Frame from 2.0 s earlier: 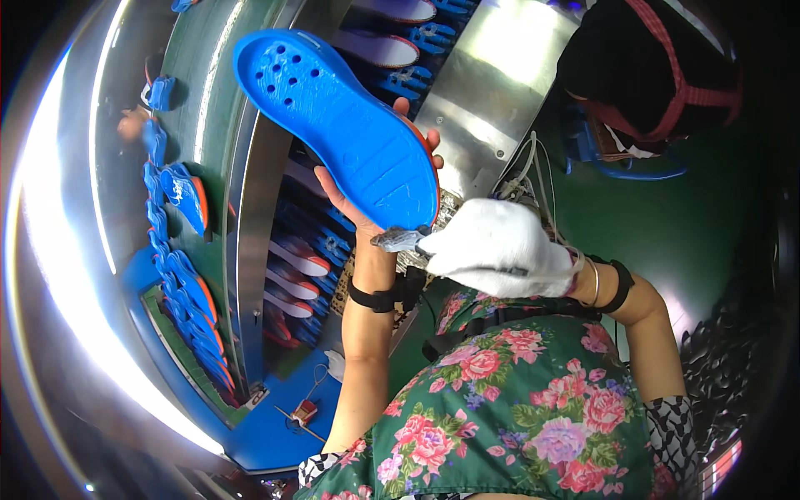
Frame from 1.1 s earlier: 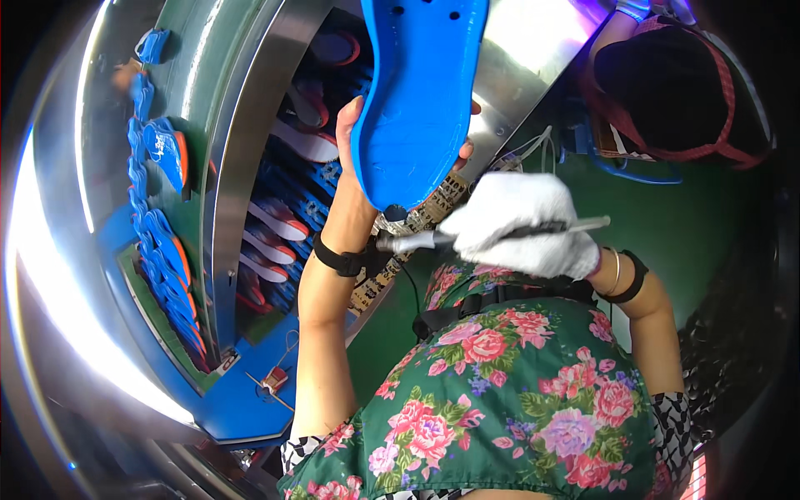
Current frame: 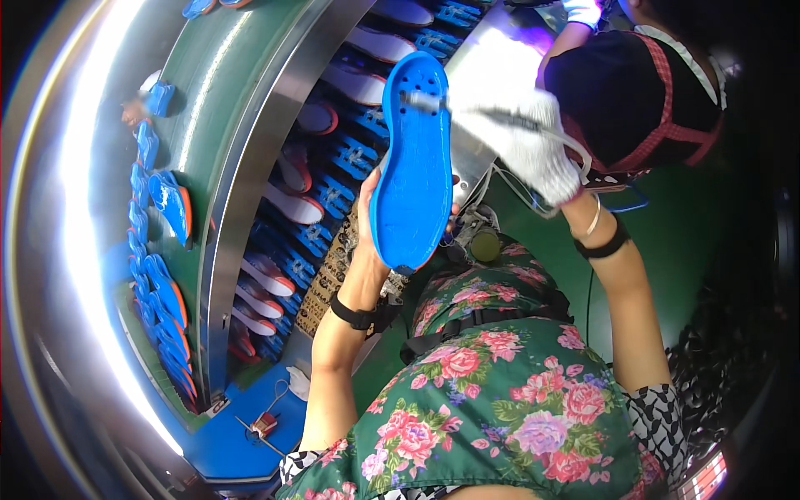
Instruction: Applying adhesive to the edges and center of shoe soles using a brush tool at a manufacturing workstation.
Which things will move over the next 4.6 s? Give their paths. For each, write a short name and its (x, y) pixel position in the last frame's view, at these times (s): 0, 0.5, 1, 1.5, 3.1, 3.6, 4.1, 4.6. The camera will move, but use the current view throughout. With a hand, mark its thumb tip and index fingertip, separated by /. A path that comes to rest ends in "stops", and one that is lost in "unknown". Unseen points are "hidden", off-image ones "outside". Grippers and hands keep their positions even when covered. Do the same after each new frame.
glue brush with hose: (469, 110) (430, 214) (436, 253) (431, 270) (441, 205) stops
blue shoe sole with orange rim: (412, 162) (406, 162) (422, 177) (420, 168) (189, 145) stops
left hand: (371, 167)/(439, 158) (343, 164)/(419, 151) (361, 169)/(435, 173) (364, 164)/(430, 167) (219, 165)/(198, 147) (213, 153)/(207, 140) (215, 152)/(208, 140) (217, 154)/(207, 148)
right hand: (468, 121)/(458, 107) (453, 235)/(445, 224) (463, 286)/(443, 284) (457, 288)/(442, 289) (458, 205)/(451, 194) (462, 204)/(457, 192) stops

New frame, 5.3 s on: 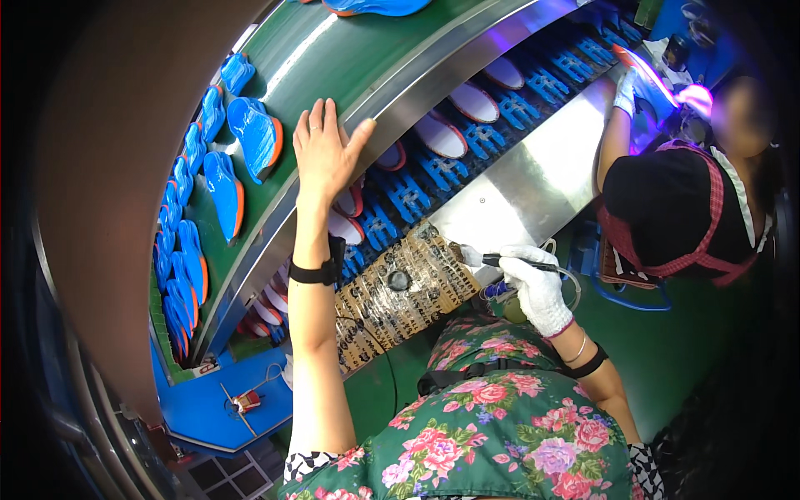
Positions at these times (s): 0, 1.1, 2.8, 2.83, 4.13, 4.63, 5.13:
glue brush with hose: (492, 260) (488, 258) (462, 265) (457, 268) (449, 279) (468, 254) (451, 294)
blue shoe sole with orange rim: (378, 5) (378, 5) (436, 258) (434, 259) hidden (445, 243) (437, 237)
left hand: (367, 126)/(326, 102) (353, 110)/(350, 92) (398, 276)/(438, 237) (381, 276)/(435, 238) unknown
right hand: (505, 266)/(505, 253) (499, 263)/(494, 252) (481, 283)/(482, 269) (478, 283)/(479, 271) (470, 302)/(456, 293) (481, 291)/(471, 280) (472, 317)/(464, 311)

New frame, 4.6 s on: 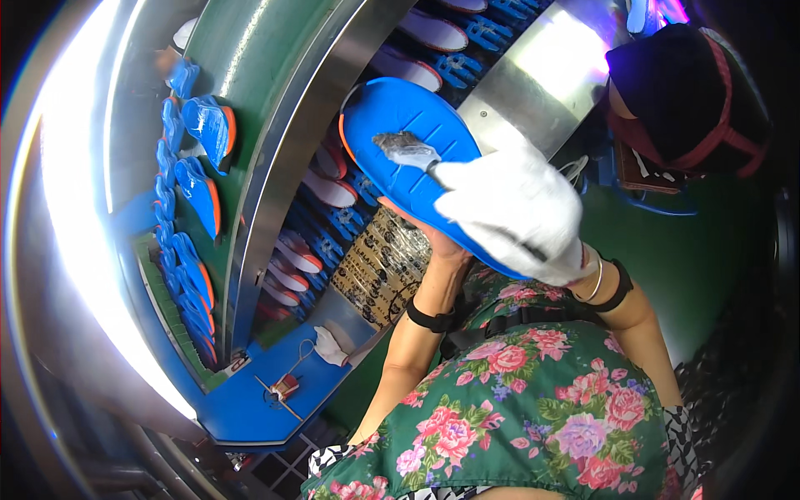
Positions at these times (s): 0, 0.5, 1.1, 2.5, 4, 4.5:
glue brush with hose: (440, 171) (433, 227) (450, 224) (489, 230) (508, 181) (509, 162)
blue shoe sole with orange rim: (431, 175) (417, 169) (400, 164) (399, 157) (470, 158) (479, 178)
left hand: (373, 206)/(434, 148) (360, 212)/(444, 157) (346, 206)/(459, 167) (329, 177)/(413, 121) (400, 120)/(484, 124) (469, 168)/(489, 147)
right hand: (471, 216)/(451, 202) (468, 252)/(453, 246) (470, 259)/(457, 250) (507, 261)/(503, 254) (527, 188)/(524, 179) (527, 178)/(522, 163)

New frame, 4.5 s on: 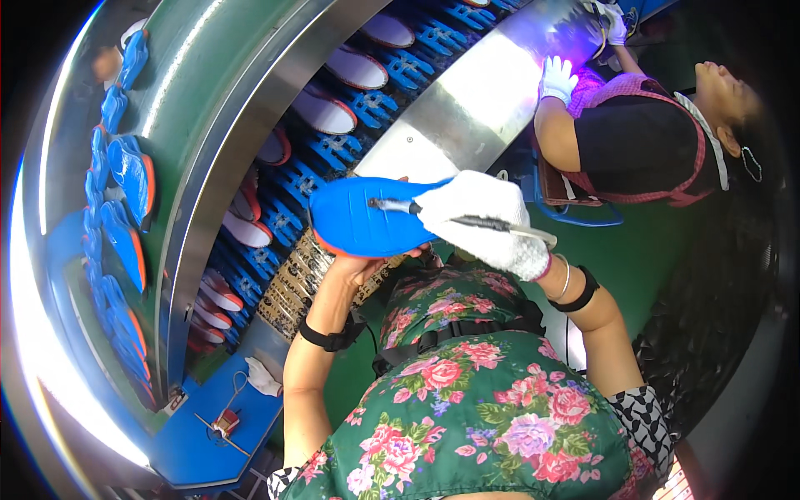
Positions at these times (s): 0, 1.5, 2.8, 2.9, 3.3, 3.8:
glue brush with hose: (422, 210) (381, 159) (390, 209) (382, 223) (386, 265) (397, 251)
blue shoe sole with orange rim: (394, 217) (378, 186) (321, 161) (321, 159) (324, 154) (329, 149)
left hand: (385, 208)/(403, 185) (352, 221)/(402, 188) (282, 193)/(362, 130) (286, 191)/(375, 133) (283, 198)/(367, 132) (275, 192)/(379, 141)
right hand: (439, 223)/(434, 211) (412, 209)/(398, 189) (414, 241)/(404, 227) (404, 260)/(390, 253) (412, 294)/(396, 292) (416, 264)/(417, 258)

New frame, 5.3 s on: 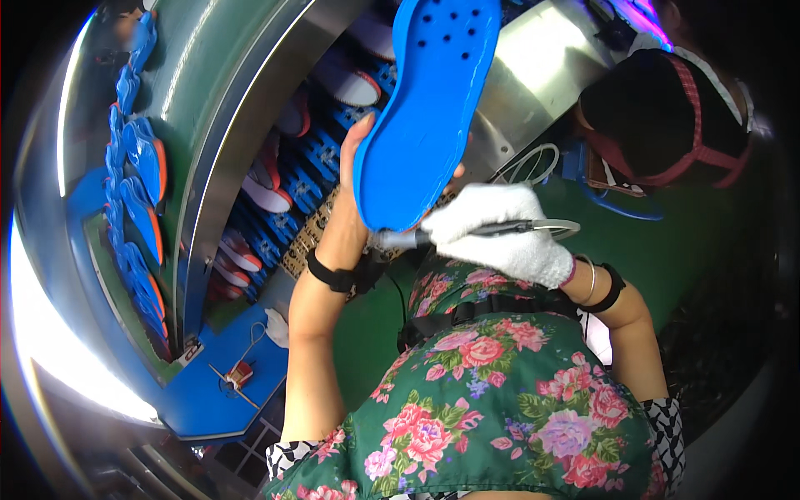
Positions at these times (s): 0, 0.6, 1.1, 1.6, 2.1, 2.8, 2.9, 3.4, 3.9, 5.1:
glue brush with hose: (428, 236) (468, 84) (481, 138) (434, 163) (465, 140) (479, 165) (478, 167) (451, 216) (402, 180) (400, 229)
blue shoe sole with orange rim: (422, 112) (421, 132) (202, 151) (176, 82) (151, 106) stops
blue shoe sole with orange rim: hidden hidden hidden hidden outside outside (240, 24) (359, 186) (397, 197) hidden
left hand: (355, 110)/(452, 117) (361, 141)/(450, 136) (171, 259)/(267, 113) (185, 132)/(207, 85) outside (220, 19)/(227, 20) (239, 97)/(211, 91) (370, 212)/(388, 154) (322, 211)/(379, 148) unknown
right hand: (449, 248)/(449, 243) (478, 118)/(465, 107) (509, 144)/(509, 127) (448, 169)/(440, 155) (480, 145)/(472, 132) (493, 172)/(484, 160) (496, 173)/(489, 161) (478, 229)/(483, 219) (444, 237)/(434, 226) (432, 262)/(419, 251)

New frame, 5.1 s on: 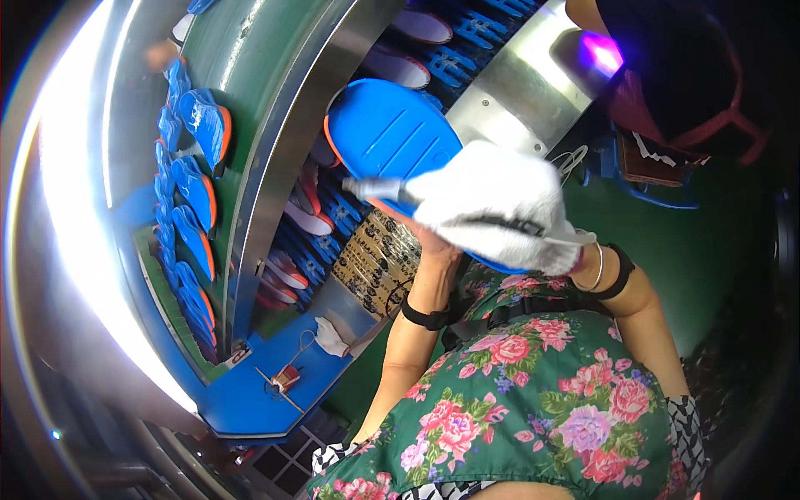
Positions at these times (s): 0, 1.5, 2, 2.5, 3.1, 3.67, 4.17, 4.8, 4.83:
glue brush with hose: (412, 195) (459, 209) (463, 216) (480, 201) (470, 243) (472, 228) (478, 236) (480, 146) (477, 152)
blue shoe sole with orange rim: hidden (389, 159) (384, 153) (381, 151) (391, 133) (456, 145) (478, 154) (462, 166) (458, 168)
right hand: (449, 230)/(430, 212) (484, 243)/(475, 230) (487, 236)/(481, 223) (499, 215)/(494, 201) (490, 257)/(487, 249) (503, 263)/(486, 254) (505, 259)/(495, 253) (496, 156)/(487, 143) (495, 162)/(486, 150)

